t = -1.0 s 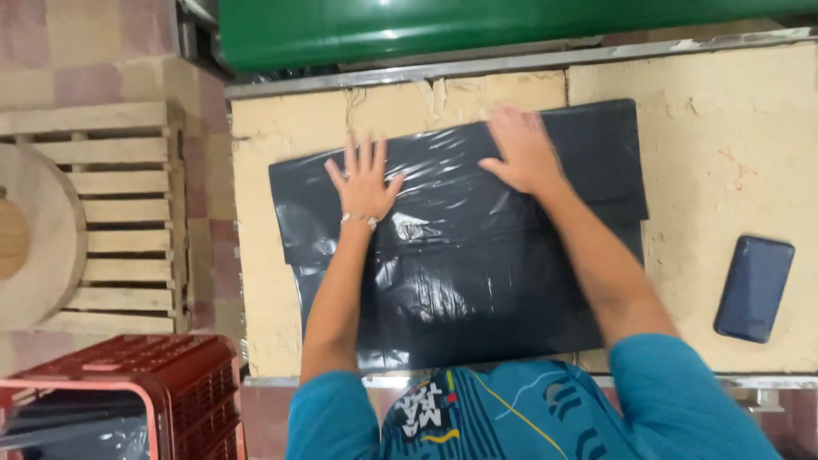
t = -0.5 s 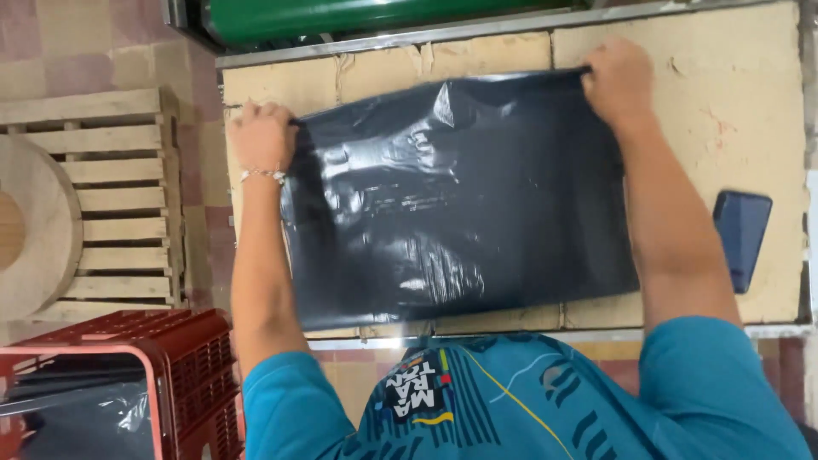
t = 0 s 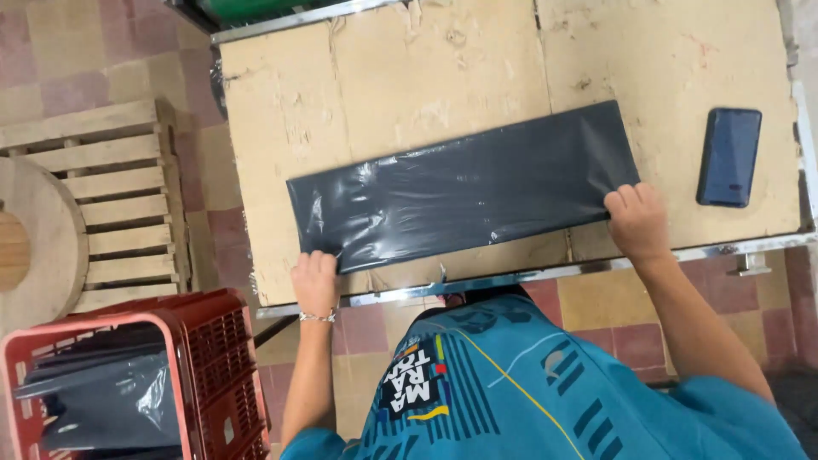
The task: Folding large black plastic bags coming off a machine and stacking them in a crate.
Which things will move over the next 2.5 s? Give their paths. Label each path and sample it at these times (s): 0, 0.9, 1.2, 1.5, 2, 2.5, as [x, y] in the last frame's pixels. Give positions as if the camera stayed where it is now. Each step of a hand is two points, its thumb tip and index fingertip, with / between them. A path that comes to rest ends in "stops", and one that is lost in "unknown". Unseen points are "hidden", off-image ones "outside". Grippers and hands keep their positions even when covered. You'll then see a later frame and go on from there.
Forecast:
large black plastic bag: [463, 188] [468, 202] [467, 198] [471, 201] [525, 199] [540, 194]
left hand: [327, 265]/[327, 269] [438, 199]/[416, 165] [387, 237]/[355, 195] [385, 287]/[377, 280] [443, 182]/[446, 189] [455, 194]/[443, 205]
right hand: [628, 198]/[618, 211] [454, 183]/[461, 148] [519, 165]/[548, 126] [411, 285]/[407, 240] [547, 244]/[511, 241] [572, 237]/[573, 235]

